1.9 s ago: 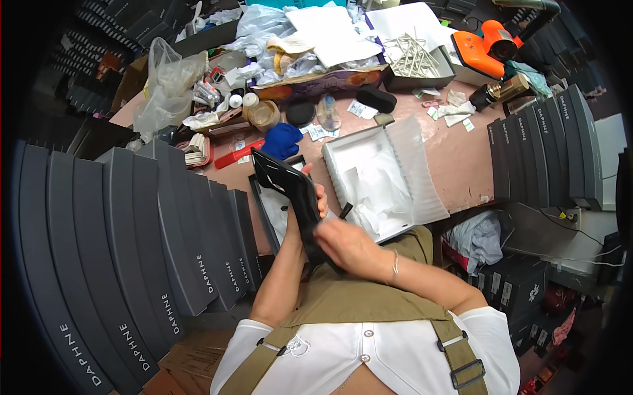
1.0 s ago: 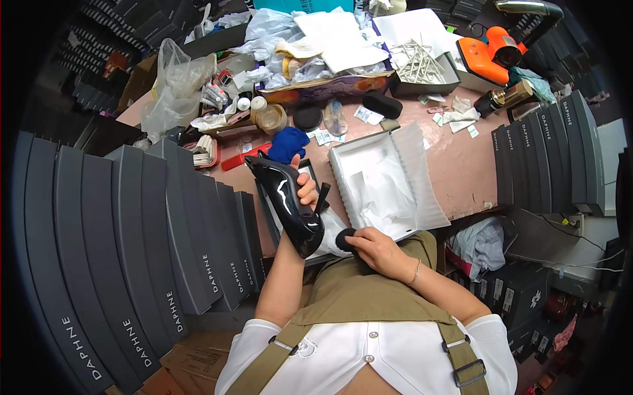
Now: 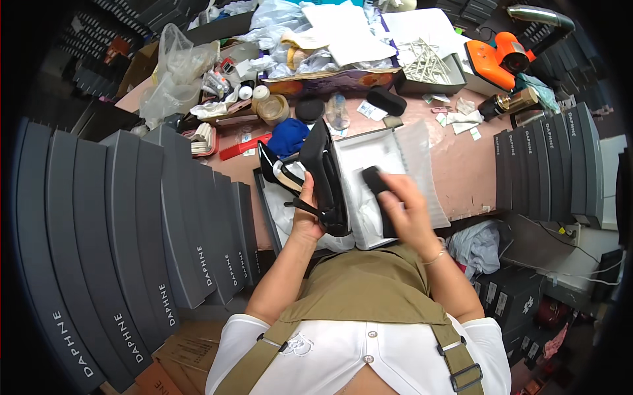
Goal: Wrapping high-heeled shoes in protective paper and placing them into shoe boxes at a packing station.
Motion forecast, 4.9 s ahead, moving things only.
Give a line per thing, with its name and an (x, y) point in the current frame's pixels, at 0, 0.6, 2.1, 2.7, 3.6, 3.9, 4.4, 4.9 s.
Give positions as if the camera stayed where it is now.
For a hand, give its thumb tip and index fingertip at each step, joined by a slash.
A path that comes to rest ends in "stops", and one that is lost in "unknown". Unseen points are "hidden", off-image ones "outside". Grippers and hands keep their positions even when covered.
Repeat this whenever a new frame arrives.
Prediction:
black patent high-heeled shoe: (325, 180) (316, 177) (311, 213) (305, 246) (348, 184) (303, 196) (293, 202) (273, 214)
black polishing sponge: (379, 193) (327, 232) (357, 212) (396, 180) (442, 139) stops
left hand: (306, 171)/(330, 171) (286, 188)/(333, 171) (310, 207)/(323, 203) (307, 203)/(328, 209) (324, 221)/(324, 205) (321, 231)/(292, 212) (302, 235)/(277, 216) (274, 242)/(266, 228)
right hand: (385, 195)/(380, 174) (340, 248)/(325, 237) (370, 228)/(362, 212) (338, 243)/(327, 237) (355, 190)/(351, 187) (316, 206)/(307, 196) (325, 179)/(306, 202) (308, 186)/(307, 175)

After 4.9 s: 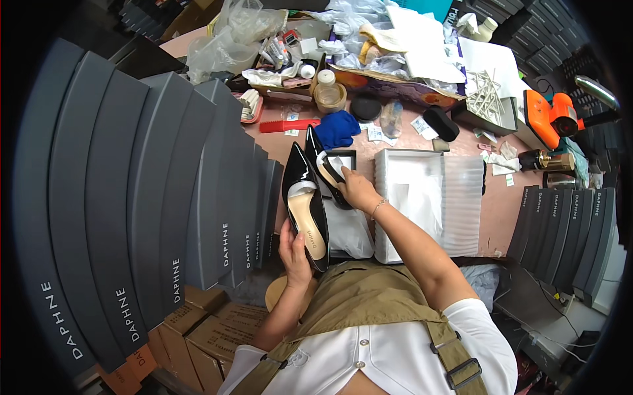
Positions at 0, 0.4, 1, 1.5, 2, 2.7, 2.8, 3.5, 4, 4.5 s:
black patent high-heeled shoe: (305, 204) (296, 195) (333, 191) (369, 199) (366, 200) (361, 199) (357, 199) (359, 226) (361, 227) (323, 189)
black patent high-heeled shoe: (325, 168) (325, 181) (402, 192) (414, 211) (408, 209) (401, 206) (397, 207) (409, 235) (411, 235) (400, 227)
left hand: (299, 233)/(292, 215) (290, 225)/(285, 208) (318, 227)/(313, 192) (352, 234)/(348, 200) (348, 233)/(344, 203) (345, 229)/(339, 200) (342, 221)/(343, 204) (362, 237)/(378, 237) (362, 233)/(382, 233) (381, 224)/(371, 195)
right hand: (343, 183)/(344, 173) (326, 195)/(337, 182) (409, 211)/(414, 188) (413, 239)/(428, 212) (412, 238)/(422, 210) (405, 236)/(416, 209) (404, 233)/(406, 210) (404, 238)/(384, 234) (412, 240)/(386, 231) (402, 237)/(401, 220)

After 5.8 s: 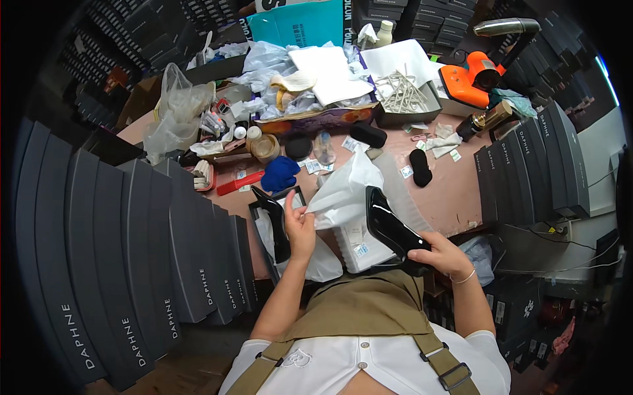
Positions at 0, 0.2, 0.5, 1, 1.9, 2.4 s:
black patent high-heeled shoe: (393, 227) (371, 252) (371, 231) (371, 237) (384, 226) (377, 231)
white protective shoe wrapper: (344, 193) (363, 195) (351, 203) (351, 204) (370, 197) (369, 188)
left hand: (311, 209)/(303, 195) (326, 196)/(332, 197) (318, 239)/(322, 239) (338, 221)/(335, 215) (339, 230)/(331, 207) (372, 262)/(358, 224)
right hand: (410, 257)/(401, 242) (405, 279)/(389, 262) (373, 246)/(375, 238) (387, 251)/(372, 239) (381, 238)/(380, 213) (377, 237)/(374, 220)

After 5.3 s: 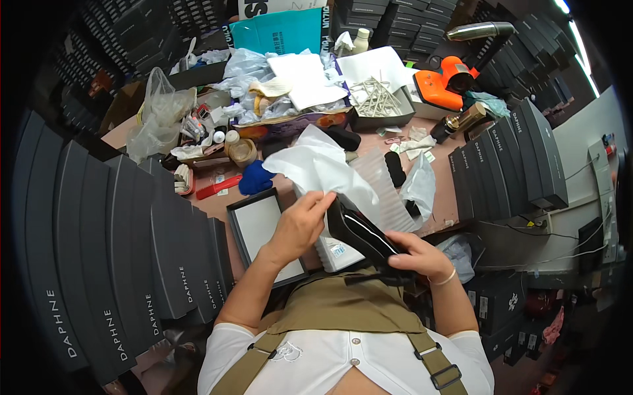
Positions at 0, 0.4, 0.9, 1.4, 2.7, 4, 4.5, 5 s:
black patent high-heeled shoe: (362, 233) (346, 216) (334, 210) (333, 223) hidden (350, 213) (337, 224) hidden
white protective shoe wrapper: (318, 170) (308, 163) (277, 179) (311, 185) (295, 239) (348, 207) (334, 219) hidden
ribbed white foam sheet: (382, 197) (382, 197) (382, 197) (382, 197) (382, 197) (382, 197) (382, 197) (319, 205)
nude patent high-heeled shoe: hidden hidden hidden hidden (259, 311) (262, 254) (270, 256) (270, 256)
left hand: (317, 211)/(327, 192) (312, 218)/(316, 208) (304, 217)/(308, 209) (323, 223)/(326, 215) (338, 242)/(311, 228) (298, 235)/(293, 222) (322, 252)/(331, 261) (341, 259)/(338, 254)
right hand: (395, 264)/(377, 245) (361, 234)/(349, 216) (357, 209)/(337, 202) (331, 238)/(331, 221) (400, 275)/(392, 278) (361, 243)/(355, 228) (319, 238)/(323, 214) (345, 247)/(340, 225)

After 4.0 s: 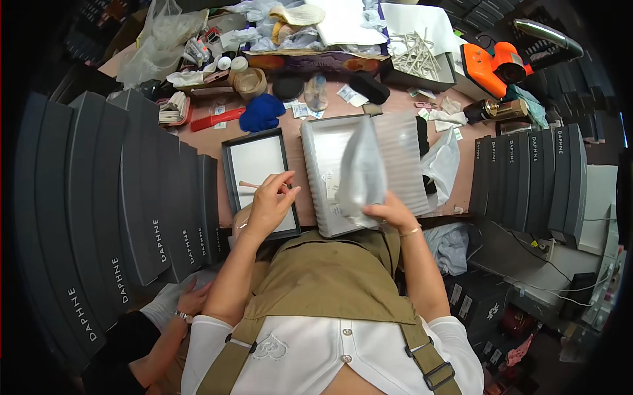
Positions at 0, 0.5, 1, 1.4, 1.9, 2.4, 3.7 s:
black patent high-heeled shoe: (362, 178) (344, 186) hidden hidden hidden hidden hidden
black patent high-heeled shoe: (435, 176) (435, 176) (435, 176) (435, 176) (443, 166) (477, 184) (351, 164)
white protective shoe wrapper: (441, 166) (441, 166) (441, 166) (441, 166) (445, 161) (477, 183) (351, 164)
white protective shoe wrapper: (362, 173) (344, 186) hidden hidden hidden hidden hidden
ribbed white foam sheet: (398, 166) (398, 166) (340, 167) (365, 176) (371, 168) (386, 167) (392, 165)
nude patent high-heeled shoe: (252, 205) (260, 206) (260, 206) (260, 206) (260, 206) (260, 206) (268, 200)
left hand: (296, 190)/(293, 173) (320, 209)/(327, 220) (339, 225)/(338, 219) (324, 206)/(327, 189) (360, 188)/(349, 171) (391, 160)/(392, 155) (276, 220)/(266, 196)
right hand: (364, 211)/(360, 191) (319, 194)/(329, 169) (345, 207)/(345, 183) (349, 201)/(346, 189) (440, 185)/(441, 161) (502, 172)/(500, 153) (416, 215)/(417, 208)

